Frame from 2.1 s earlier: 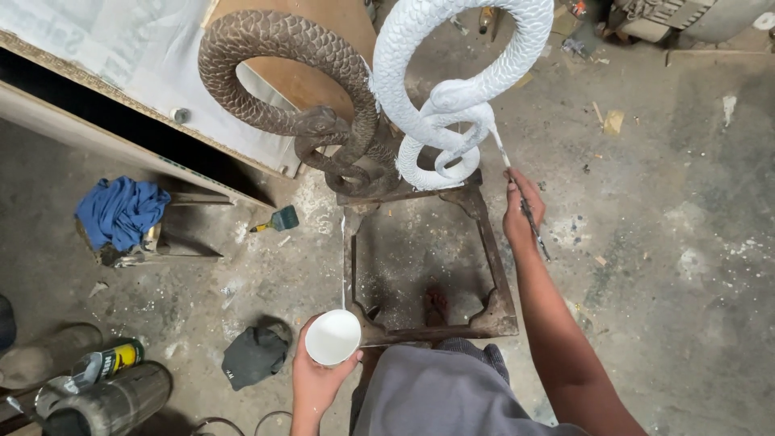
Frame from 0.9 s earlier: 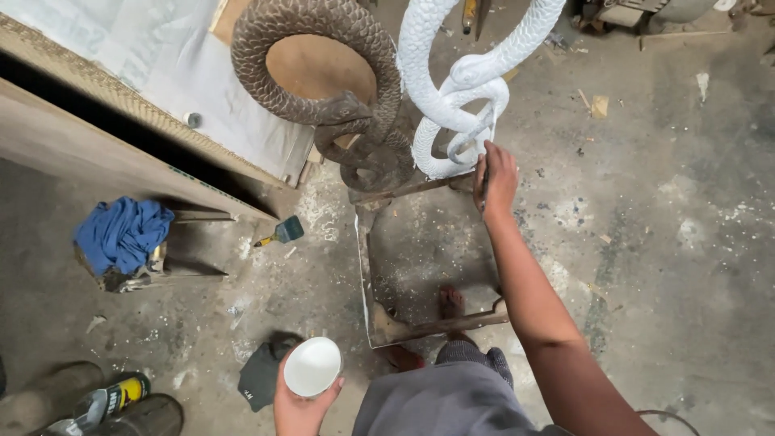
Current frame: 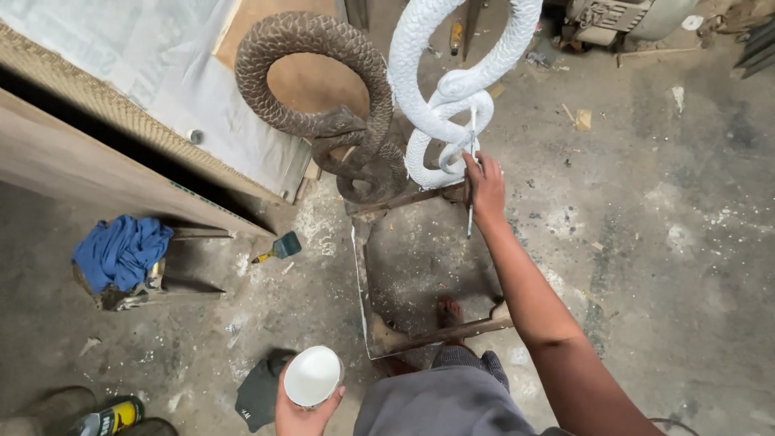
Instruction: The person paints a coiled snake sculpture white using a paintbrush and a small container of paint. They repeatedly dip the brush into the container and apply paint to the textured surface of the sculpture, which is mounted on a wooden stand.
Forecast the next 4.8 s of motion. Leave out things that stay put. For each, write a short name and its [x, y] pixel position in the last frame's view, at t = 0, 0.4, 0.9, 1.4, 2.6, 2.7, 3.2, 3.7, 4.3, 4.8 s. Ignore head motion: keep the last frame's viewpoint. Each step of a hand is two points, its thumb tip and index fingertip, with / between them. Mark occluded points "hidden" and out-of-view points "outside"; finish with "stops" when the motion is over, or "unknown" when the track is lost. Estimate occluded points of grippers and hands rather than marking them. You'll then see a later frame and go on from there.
small cup of white paint: [312, 377] [320, 373] [324, 373] [314, 373] [328, 365] [328, 366] [331, 364] [334, 355] [335, 334] [340, 338]
long thin paintbrush: [471, 172] [479, 169] [476, 174] [468, 173] [476, 177] [474, 178] [468, 165] [495, 186] [462, 317] [404, 323]
left hand: [341, 389]/[300, 360] [348, 383]/[309, 356] [353, 384]/[315, 355] [343, 382]/[303, 357] [355, 377]/[317, 349] [356, 380]/[317, 351] [359, 378]/[324, 345] [361, 370]/[328, 334] [349, 355]/[314, 305] [344, 363]/[318, 307]
right hand: [467, 173]/[465, 152] [475, 165]/[472, 147] [470, 172]/[471, 157] [462, 167]/[459, 154] [471, 169]/[471, 160] [466, 168]/[466, 158] [462, 164]/[459, 152] [485, 177]/[481, 176] [384, 324]/[386, 329] [344, 334]/[345, 338]

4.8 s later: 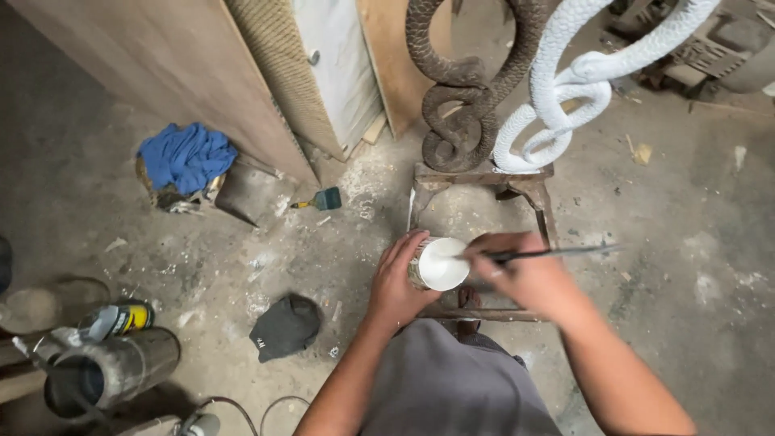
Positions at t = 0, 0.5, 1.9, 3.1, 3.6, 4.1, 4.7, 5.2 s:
small cup of white paint: [441, 264] [475, 242] [436, 241] [453, 246] [456, 246] [452, 250] [457, 252] [427, 258]
long thin paintbrush: [533, 253] [667, 246] [565, 163] [566, 170] [581, 157] [582, 164] [599, 160] [566, 172]
left hand: [439, 288]/[427, 232] [477, 267]/[464, 214] [451, 261]/[434, 225] [464, 270]/[453, 229] [471, 268]/[454, 229] [464, 272]/[452, 232] [472, 275]/[455, 234] [436, 280]/[427, 241]
right hand: [469, 252]/[463, 259] [604, 231]/[595, 246] [572, 178]/[570, 171] [569, 172]/[569, 166] [587, 165]/[584, 159] [585, 169]/[585, 161] [595, 158]/[603, 147] [571, 175]/[569, 168]

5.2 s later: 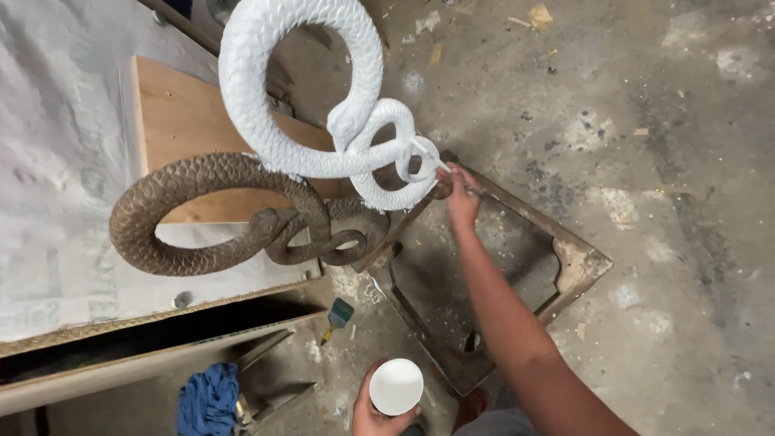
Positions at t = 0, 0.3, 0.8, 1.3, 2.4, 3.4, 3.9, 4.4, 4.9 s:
small cup of white paint: [396, 386] [380, 407] [365, 419] [370, 409] [377, 410] [381, 411] [361, 402] [355, 413] [354, 390]
long thin paintbrush: [448, 171] [445, 186] [426, 210] [428, 205] [419, 206] [434, 205] [496, 304] outside [481, 403]
left hand: [418, 405]/[385, 364] [403, 426]/[371, 384] outside/[356, 396] [392, 427]/[361, 388] [401, 428]/[368, 390] [406, 427]/[374, 389] [380, 431]/[349, 376] [366, 435]/[328, 387] [369, 421]/[332, 362]
right hand: [454, 169]/[447, 163] [446, 179]/[440, 177] [416, 197]/[413, 186] [416, 193]/[411, 181] [420, 207]/[409, 187] [424, 183]/[414, 181] [462, 299]/[457, 295] outside [423, 385]/[420, 392]

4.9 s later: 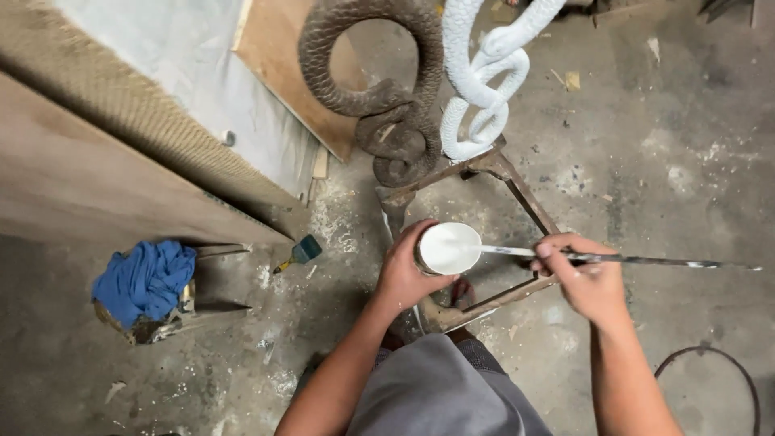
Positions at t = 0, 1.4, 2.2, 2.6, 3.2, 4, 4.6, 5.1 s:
small cup of white paint: [448, 249] [423, 255] stops
long thin paintbrush: [599, 258] [514, 173] [511, 161] [502, 165] [506, 168] [512, 169] [521, 168] [521, 203]
left hand: [452, 278]/[435, 222] [423, 263]/[426, 236] [417, 265]/[418, 240] stops
right hand: [538, 246]/[532, 252] [504, 160]/[498, 158] [507, 155]/[501, 151] [499, 158]/[493, 152] [505, 162]/[500, 157] [510, 165]/[505, 160] [511, 160]/[507, 155] [505, 192]/[503, 190]

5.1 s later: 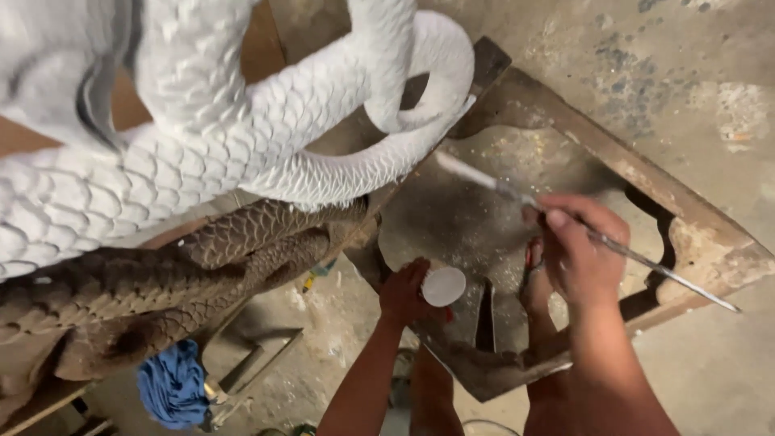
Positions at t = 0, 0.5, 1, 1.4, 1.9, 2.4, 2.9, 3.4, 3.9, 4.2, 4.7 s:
long thin paintbrush: [586, 231] [543, 367] [483, 340] [484, 332] [552, 339] [480, 284] [484, 252] [477, 254] [467, 251] [450, 259] [404, 278]
left hand: [440, 300]/[426, 261] [443, 291]/[433, 257] [449, 292]/[434, 258] [449, 293]/[431, 261] [449, 295]/[430, 261] [449, 297]/[430, 262] [452, 298]/[431, 261] [452, 297]/[432, 261] [451, 296]/[432, 260] [454, 296]/[433, 258] [457, 301]/[432, 257]
right hand: [538, 213]/[533, 199] [498, 334]/[489, 328] [453, 320]/[453, 312] [458, 311]/[453, 306] [520, 322]/[512, 316] [469, 295]/[467, 262] [467, 255]/[463, 209] [462, 261]/[458, 214] [453, 250]/[444, 218] [437, 255]/[425, 220] [392, 268]/[383, 235]

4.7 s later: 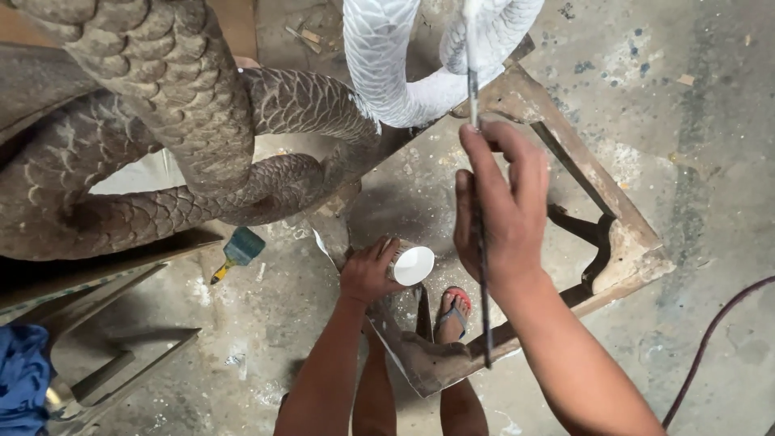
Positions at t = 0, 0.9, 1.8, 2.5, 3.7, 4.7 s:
long thin paintbrush: [480, 182] [506, 195] [510, 190] [475, 186] [458, 295] [515, 298]
right hand: [464, 172]/[471, 128] [492, 186]/[490, 144] [498, 183]/[496, 139] [461, 171]/[458, 137] [430, 277]/[425, 276] [491, 288]/[480, 281]

